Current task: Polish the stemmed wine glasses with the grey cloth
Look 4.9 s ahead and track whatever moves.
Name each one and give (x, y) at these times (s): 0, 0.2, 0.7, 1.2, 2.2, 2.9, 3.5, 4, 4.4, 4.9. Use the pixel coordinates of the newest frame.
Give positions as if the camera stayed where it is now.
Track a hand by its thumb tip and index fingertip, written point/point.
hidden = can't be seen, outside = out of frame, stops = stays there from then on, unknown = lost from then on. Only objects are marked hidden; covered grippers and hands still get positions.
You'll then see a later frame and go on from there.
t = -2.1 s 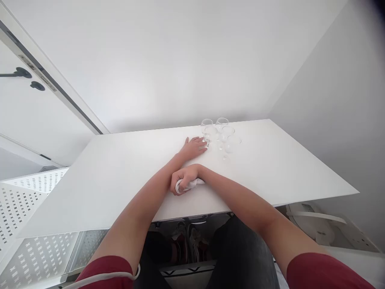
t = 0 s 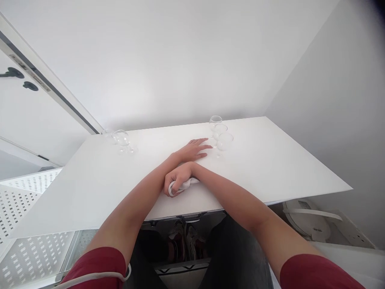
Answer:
grey cloth: (180, 186) (180, 185) (182, 184) (181, 185) (180, 190) (182, 199) (168, 175) (176, 154) (169, 150) (169, 160)
clear stemmed wine glass: (223, 144) (223, 144) (223, 144) (223, 144) (223, 144) (226, 144) (147, 147) (133, 151) stops
clear stemmed wine glass: (215, 124) (215, 124) (214, 123) (172, 131) (134, 137) stops
clear stemmed wine glass: (220, 132) (220, 132) (219, 131) (181, 137) (148, 135) stops
left hand: (207, 154)/(213, 148) (208, 155)/(215, 150) (209, 153)/(215, 147) (181, 160)/(182, 151) (172, 152)/(174, 150) (217, 169)/(228, 160) (156, 171)/(159, 161) (132, 172)/(137, 171) (171, 160)/(172, 154) (161, 168)/(170, 163)
right hand: (174, 198)/(181, 192) (174, 197)/(180, 191) (175, 195)/(180, 191) (169, 197)/(177, 192) (172, 205)/(181, 197) (180, 216)/(187, 209) (161, 164)/(161, 171) (177, 136)/(174, 140) (175, 148)/(173, 141) (166, 159)/(162, 153)

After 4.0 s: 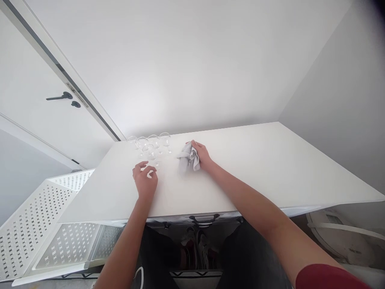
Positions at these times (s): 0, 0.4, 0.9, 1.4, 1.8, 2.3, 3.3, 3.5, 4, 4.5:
grey cloth: (189, 157) (184, 154) (184, 162) (190, 155) (189, 156) (206, 144) (201, 144) (199, 145) stops
clear stemmed wine glass: (153, 154) (153, 154) (153, 154) (153, 154) (154, 153) (192, 144) stops
left hand: (152, 173)/(156, 172) (186, 163)/(186, 158) (177, 170)/(184, 165) (142, 163)/(141, 164) (147, 157)/(154, 154) (196, 142)/(195, 138) (195, 139)/(195, 138) stops
right hand: (191, 141)/(188, 145) (190, 152)/(187, 145) (182, 161)/(178, 156) (191, 142)/(192, 146) (188, 146)/(189, 149) (212, 134)/(210, 141) (202, 137)/(202, 128) (201, 135)/(198, 132) stops

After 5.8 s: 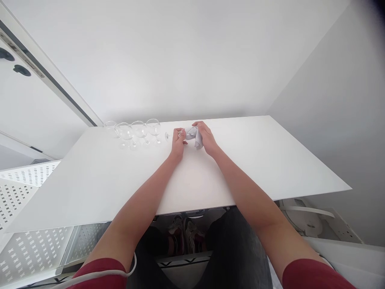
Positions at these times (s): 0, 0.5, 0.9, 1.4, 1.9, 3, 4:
grey cloth: (195, 136) (196, 136) (195, 136) (194, 135) (193, 134) (210, 127) (203, 128)
clear stemmed wine glass: (184, 134) (185, 135) (185, 134) (185, 134) (185, 134) (204, 134) (201, 134)
left hand: (185, 129)/(186, 132) (186, 129)/(186, 133) (186, 129)/(186, 132) (188, 129)/(188, 132) (190, 129)/(189, 129) (203, 142)/(202, 146) (200, 136)/(198, 144)
right hand: (200, 122)/(192, 127) (198, 123)/(192, 127) (197, 124)/(191, 125) (192, 128)/(190, 123) (188, 131)/(189, 126) (213, 119)/(217, 121) (205, 122)/(198, 124)

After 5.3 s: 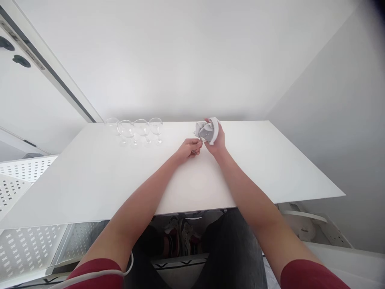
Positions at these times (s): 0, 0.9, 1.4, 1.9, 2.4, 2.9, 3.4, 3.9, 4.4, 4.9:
grey cloth: (207, 131) (205, 132) (204, 131) (200, 132) (204, 131) (203, 131) (202, 132) (199, 134) (203, 132) (196, 137)
clear stemmed wine glass: (203, 136) (202, 137) (202, 136) (198, 136) (202, 135) (200, 135) (200, 136) (200, 133) (201, 136) (200, 129)
right hand: (212, 121)/(207, 122) (204, 125)/(209, 121) (203, 126)/(214, 116) (201, 124)/(197, 129) (206, 123)/(206, 121) (205, 123)/(203, 125) (204, 124)/(208, 120) (198, 128)/(204, 122) (205, 124)/(211, 119) (195, 129)/(196, 127)

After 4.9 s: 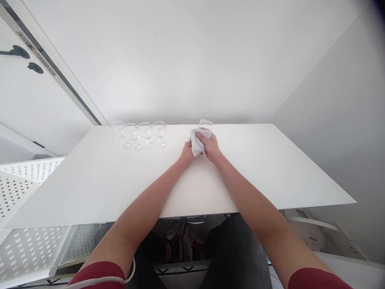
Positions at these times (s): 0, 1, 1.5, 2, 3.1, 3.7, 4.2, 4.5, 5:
grey cloth: (199, 140) (195, 146) (194, 146) (193, 148) (193, 146) (192, 144) (195, 147) (193, 149) (192, 144)
clear stemmed wine glass: (203, 132) (189, 134) stops
left hand: (204, 146)/(200, 149) (193, 134)/(193, 127) (187, 130)/(190, 125) (186, 130)/(190, 125) (187, 130)/(189, 126) stops
right hand: (198, 132)/(199, 131) (191, 145)/(194, 140) (191, 139)/(195, 140) (191, 140)/(192, 142) (190, 140)/(193, 141) (189, 142)/(194, 143) (191, 139)/(191, 140) (189, 141)/(191, 142) (189, 142)/(193, 142)

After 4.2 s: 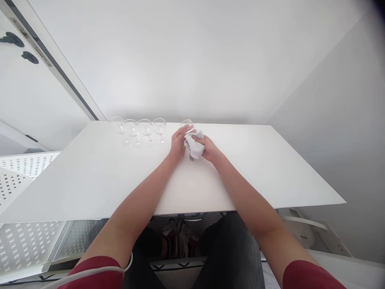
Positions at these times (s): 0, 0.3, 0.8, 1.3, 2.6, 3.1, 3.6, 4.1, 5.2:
grey cloth: (194, 145) (192, 147) (192, 142) (192, 143) (191, 147) (192, 144) (200, 140) (195, 143) (201, 137)
clear stemmed wine glass: (188, 130) (187, 131) (189, 132) (189, 131) (188, 131) (189, 132) (195, 136) (190, 132) (186, 130)
left hand: (185, 127)/(189, 126) (185, 127)/(188, 126) (188, 128)/(187, 126) (188, 128)/(188, 126) (185, 127)/(188, 126) (187, 128)/(188, 125) (195, 131)/(196, 125) (188, 128)/(192, 125) (184, 127)/(182, 121)
right hand: (190, 138)/(190, 139) (188, 139)/(190, 140) (189, 140)/(193, 140) (188, 140)/(191, 140) (189, 140)/(193, 141) (189, 140)/(194, 140) (202, 126)/(196, 129) (194, 136)/(192, 142) (200, 129)/(200, 132)

